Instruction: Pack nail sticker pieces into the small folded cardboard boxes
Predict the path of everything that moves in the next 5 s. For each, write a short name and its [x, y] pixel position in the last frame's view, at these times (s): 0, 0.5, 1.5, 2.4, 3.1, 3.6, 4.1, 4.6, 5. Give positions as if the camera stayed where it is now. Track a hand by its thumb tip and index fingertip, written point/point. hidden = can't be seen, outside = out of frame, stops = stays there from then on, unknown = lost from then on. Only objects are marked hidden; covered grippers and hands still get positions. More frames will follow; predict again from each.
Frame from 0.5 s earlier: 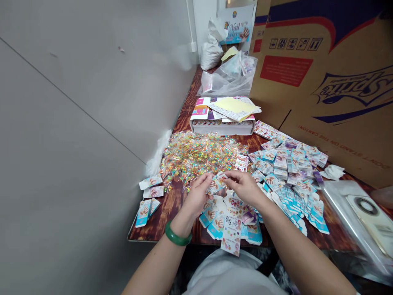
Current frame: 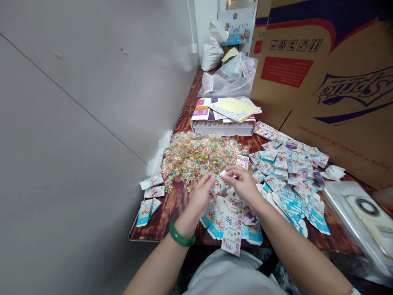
small blue nail sticker box: [218, 184] [219, 182] [217, 182] [218, 186] [301, 149] hidden hidden hidden hidden
nail sticker strip: [234, 217] [234, 217] [234, 217] [234, 217] [236, 203] [236, 197] [247, 175] [229, 185] [227, 182]
left hand: [218, 176]/[218, 177] [217, 176]/[218, 177] [216, 175]/[219, 175] [217, 180]/[218, 175] [231, 190]/[227, 187] [239, 181]/[234, 186] [240, 184]/[238, 182] [229, 184]/[226, 184] [222, 186]/[221, 189]
right hand: [224, 177]/[226, 181] [222, 179]/[222, 174] [221, 178]/[221, 177] [220, 183]/[217, 178] [297, 146]/[295, 144] [275, 163]/[270, 161] [253, 170]/[252, 175] [230, 186]/[226, 184] [228, 176]/[229, 183]

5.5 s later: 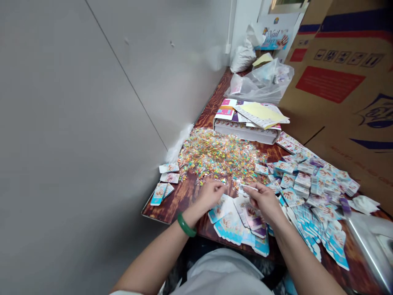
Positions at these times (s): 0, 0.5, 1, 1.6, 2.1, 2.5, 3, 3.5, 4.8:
small blue nail sticker box: [169, 167] [169, 167] [169, 167] [185, 168] [203, 168] [231, 176] [236, 182] stops
nail sticker strip: [248, 188] [248, 193] [241, 193] [245, 187] [247, 183] [251, 174] [246, 179] hidden hidden
small clear packet of colorful beads: [220, 183] [220, 185] [238, 193] [241, 191] [241, 186] [244, 181] hidden hidden hidden
left hand: [226, 186]/[227, 190] [208, 182]/[211, 178] [228, 200]/[239, 200] [179, 170]/[179, 164] [202, 160]/[201, 161] [229, 169]/[228, 169] [236, 172]/[235, 175] [233, 173]/[230, 174] [235, 180]/[235, 180]
right hand: [246, 187]/[249, 193] [244, 190]/[243, 190] [238, 185]/[237, 189] [242, 188]/[244, 188] [244, 182]/[245, 183] [247, 174]/[246, 173] [243, 181]/[242, 182] [242, 182]/[242, 191] [237, 182]/[234, 181]

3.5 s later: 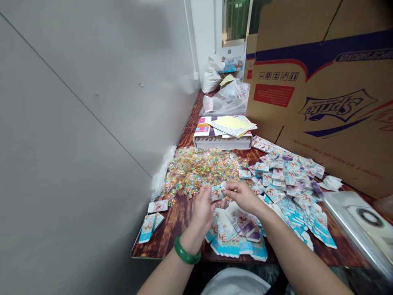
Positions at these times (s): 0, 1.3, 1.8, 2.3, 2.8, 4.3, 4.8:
left hand: [214, 185]/[213, 187] [217, 191]/[217, 191] [217, 189]/[219, 188] [218, 192]/[220, 188] [218, 192]/[219, 191] unknown
right hand: [224, 192]/[226, 199] [218, 192]/[217, 192] [219, 188]/[218, 188] [220, 188]/[218, 191] [229, 191]/[226, 187] [295, 156]/[296, 154] [295, 156]/[298, 152]

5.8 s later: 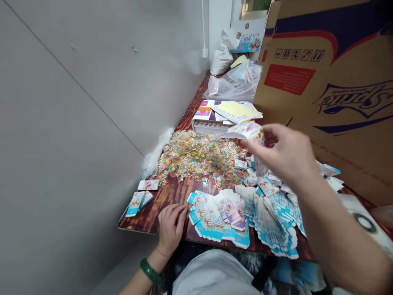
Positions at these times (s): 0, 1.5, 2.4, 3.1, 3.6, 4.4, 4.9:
nail sticker strip: hidden [217, 200] [212, 189] [210, 197] [221, 194] [208, 203] [213, 203]
bunch of nail sticker strips: [249, 131] [222, 209] stops
left hand: [183, 214]/[186, 208] [215, 196]/[214, 201] [212, 191]/[207, 196] [197, 190]/[202, 193] [180, 184]/[181, 184] [199, 213]/[206, 208] [153, 186]/[158, 178]
right hand: [243, 145]/[255, 142] [234, 174]/[234, 174] [211, 184]/[215, 191] [212, 196]/[214, 202] [221, 194]/[225, 199] [205, 200]/[207, 207] [210, 203]/[212, 206]

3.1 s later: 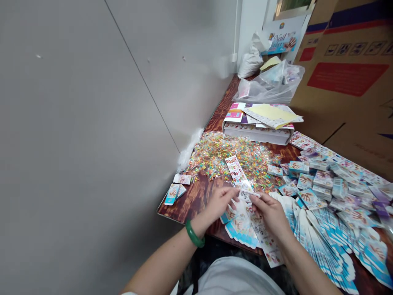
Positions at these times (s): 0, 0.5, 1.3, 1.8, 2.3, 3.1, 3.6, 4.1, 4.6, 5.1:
small purple nail sticker box: [182, 179] [182, 179] [182, 179] hidden hidden [237, 195] [236, 196] [241, 196] [246, 199] [250, 194]
nail sticker strip: [248, 197] [259, 196] [246, 203] [250, 204] [252, 202] [253, 196] [263, 196] [262, 195] [254, 197] hidden
left hand: [235, 188]/[237, 192] [212, 181]/[213, 181] [236, 211]/[243, 208] [189, 179]/[192, 172] [188, 179]/[195, 175] [234, 189]/[239, 191] [241, 204]/[240, 190] [240, 187]/[243, 188] [245, 192]/[247, 194] [245, 190]/[247, 191]
right hand: [251, 196]/[252, 203] [260, 196]/[263, 202] [244, 199]/[245, 206] [247, 203]/[248, 207] [249, 202]/[250, 206] [251, 200]/[248, 197] [262, 196]/[262, 199] [260, 193]/[261, 198] [254, 203]/[253, 212] [253, 196]/[257, 203]

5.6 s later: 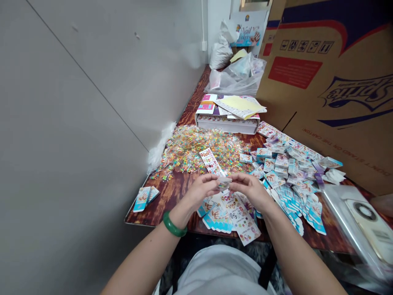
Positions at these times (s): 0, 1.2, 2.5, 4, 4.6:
nail sticker strip: hidden hidden hidden [238, 169] [223, 167]
left hand: [224, 183]/[223, 181] [226, 182]/[226, 178] [219, 175]/[217, 175] [234, 163]/[234, 164] [218, 168]/[216, 175]
right hand: [227, 185]/[225, 183] [229, 188]/[224, 182] [229, 178]/[226, 175] [245, 158]/[243, 151] [243, 143]/[243, 145]

